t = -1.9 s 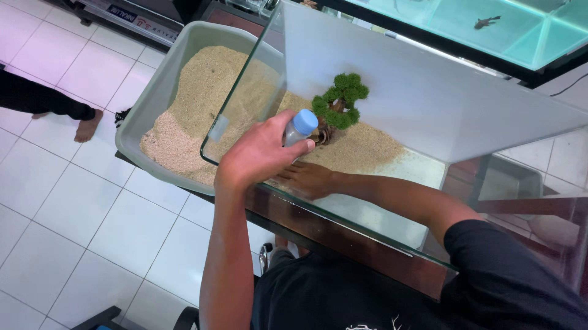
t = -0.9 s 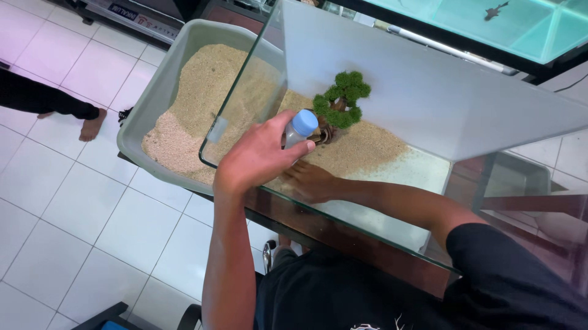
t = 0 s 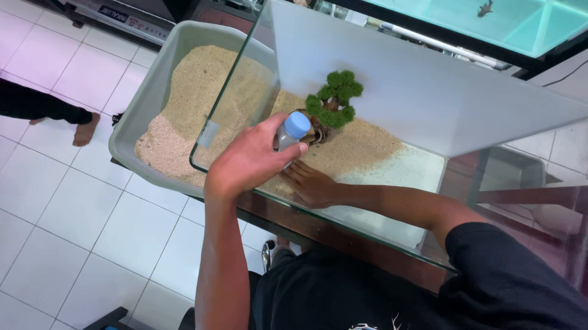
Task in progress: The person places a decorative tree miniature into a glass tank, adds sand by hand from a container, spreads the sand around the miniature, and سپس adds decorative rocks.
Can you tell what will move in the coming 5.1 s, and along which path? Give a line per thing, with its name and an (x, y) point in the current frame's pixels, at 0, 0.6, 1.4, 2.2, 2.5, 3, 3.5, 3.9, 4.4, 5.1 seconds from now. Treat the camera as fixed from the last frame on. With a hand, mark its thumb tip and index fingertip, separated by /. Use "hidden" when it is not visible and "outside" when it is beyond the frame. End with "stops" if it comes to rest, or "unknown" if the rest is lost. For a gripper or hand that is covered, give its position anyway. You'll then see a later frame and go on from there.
cut plastic bottle scoop with blue cap: (291, 131) (290, 131) (290, 132) (291, 132) (292, 132) (294, 132) (300, 129) (319, 107) (304, 86) (183, 120)
left hand: (306, 146)/(297, 124) (308, 147)/(297, 127) (307, 149)/(297, 128) (310, 148)/(297, 127) (308, 149)/(297, 128) (310, 150)/(297, 129) (304, 149)/(303, 122) (283, 123)/(283, 121) (237, 125)/(267, 75) (111, 158)/(113, 110)
right hand: (291, 195)/(276, 173) (301, 197)/(289, 173) (300, 206)/(282, 195) (321, 185)/(307, 163) (332, 175)/(322, 156) (327, 179)/(316, 162) (300, 155)/(296, 125) (288, 131)/(298, 89) (257, 131)/(253, 94) (129, 147)/(111, 122)

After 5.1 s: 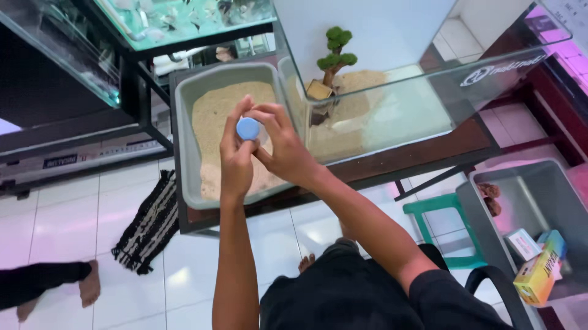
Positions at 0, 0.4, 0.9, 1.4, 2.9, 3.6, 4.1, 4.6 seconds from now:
cut plastic bottle scoop with blue cap: (249, 131) (256, 161) (232, 160) (232, 160) (232, 160) (232, 160) hidden hidden
left hand: (254, 145)/(246, 99) (247, 163)/(231, 146) (244, 161)/(247, 131) (255, 162)/(273, 142) (350, 181)/(349, 171) (395, 221)/(400, 213) (435, 214)/(441, 209) (472, 213)/(479, 212)
right hand: (253, 139)/(245, 112) (271, 164)/(253, 143) (271, 168)/(260, 155) (277, 178)/(274, 158) (353, 181)/(345, 180) (399, 224)/(392, 217) (439, 223)/(435, 213) (481, 225)/(479, 216)

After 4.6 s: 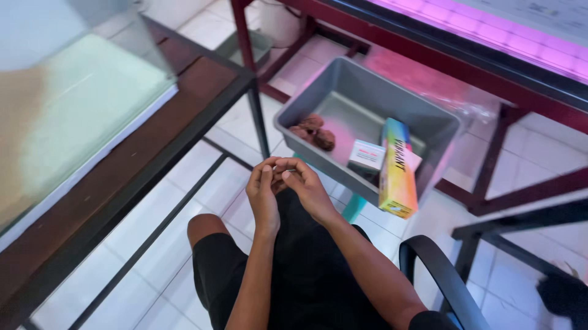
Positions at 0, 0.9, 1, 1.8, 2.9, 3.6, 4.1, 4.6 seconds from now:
large reddish-brown rock: (312, 123) (308, 125) (308, 125) (310, 128) (324, 111) (316, 139) (301, 139) (234, 162)
left hand: (266, 167)/(273, 158) (289, 138)/(285, 121) (285, 140)/(281, 122) (284, 142)/(285, 128) (286, 134)/(289, 126) (293, 130)/(300, 124) (270, 134)/(279, 119) (207, 180)/(204, 153)
right hand: (285, 172)/(279, 162) (316, 136)/(318, 119) (315, 145)/(320, 122) (320, 150)/(320, 134) (331, 103)/(327, 104) (330, 142)/(328, 107) (304, 152)/(305, 112) (234, 175)/(227, 128)

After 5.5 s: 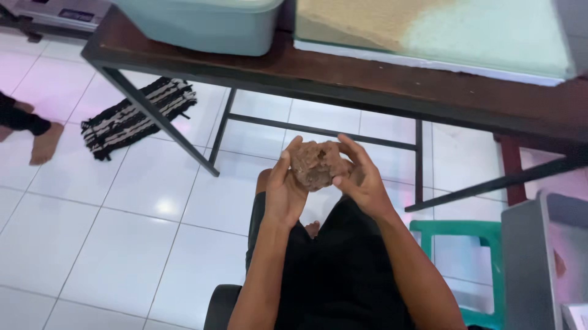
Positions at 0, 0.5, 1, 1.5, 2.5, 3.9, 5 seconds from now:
large reddish-brown rock: (319, 165) (302, 175) (314, 167) (311, 162) (318, 159) (298, 167) (349, 151)
left hand: (286, 153)/(299, 137) (277, 148)/(302, 150) (297, 165)/(308, 153) (316, 166)/(300, 136) (298, 161)/(298, 146) (257, 148)/(299, 138) (309, 142)/(327, 136)
right hand: (331, 180)/(342, 134) (304, 208)/(315, 160) (312, 189)/(325, 163) (325, 184)/(336, 144) (339, 171)/(344, 140) (320, 190)/(325, 163) (379, 161)/(347, 143)

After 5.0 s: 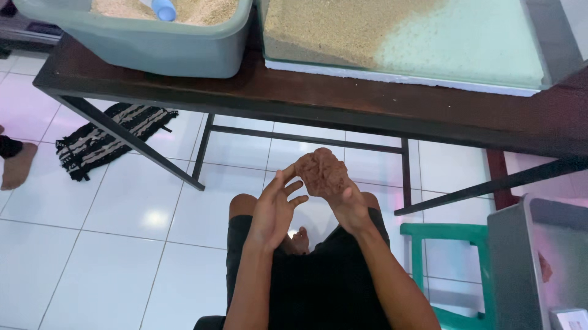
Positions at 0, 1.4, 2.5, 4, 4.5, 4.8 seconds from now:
large reddish-brown rock: (322, 173) (289, 197) (183, 144) outside outside outside
left hand: (279, 168)/(301, 157) (253, 174)/(294, 159) (126, 116)/(173, 93) outside unknown
right hand: (352, 184)/(321, 164) (320, 188)/(315, 163) (189, 114)/(194, 99) unknown

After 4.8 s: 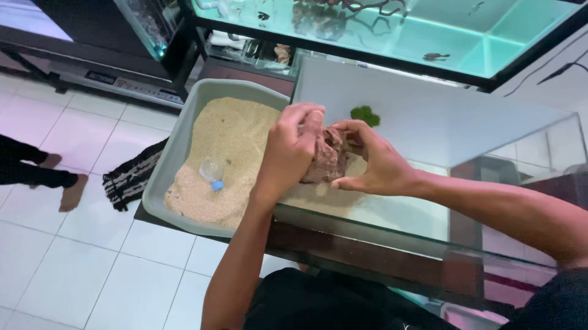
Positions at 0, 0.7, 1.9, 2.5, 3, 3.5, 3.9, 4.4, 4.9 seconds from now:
large reddish-brown rock: (325, 156) (309, 189) (304, 201) (301, 199) (297, 205) (296, 202) (297, 204) (297, 203) hidden
right hand: (332, 186)/(334, 127) (312, 205)/(300, 159) (292, 210)/(295, 181) (319, 220)/(304, 212) (302, 209)/(288, 189) (299, 211)/(290, 185) (298, 211)/(287, 190) (300, 210)/(287, 188) (305, 223)/(292, 208)

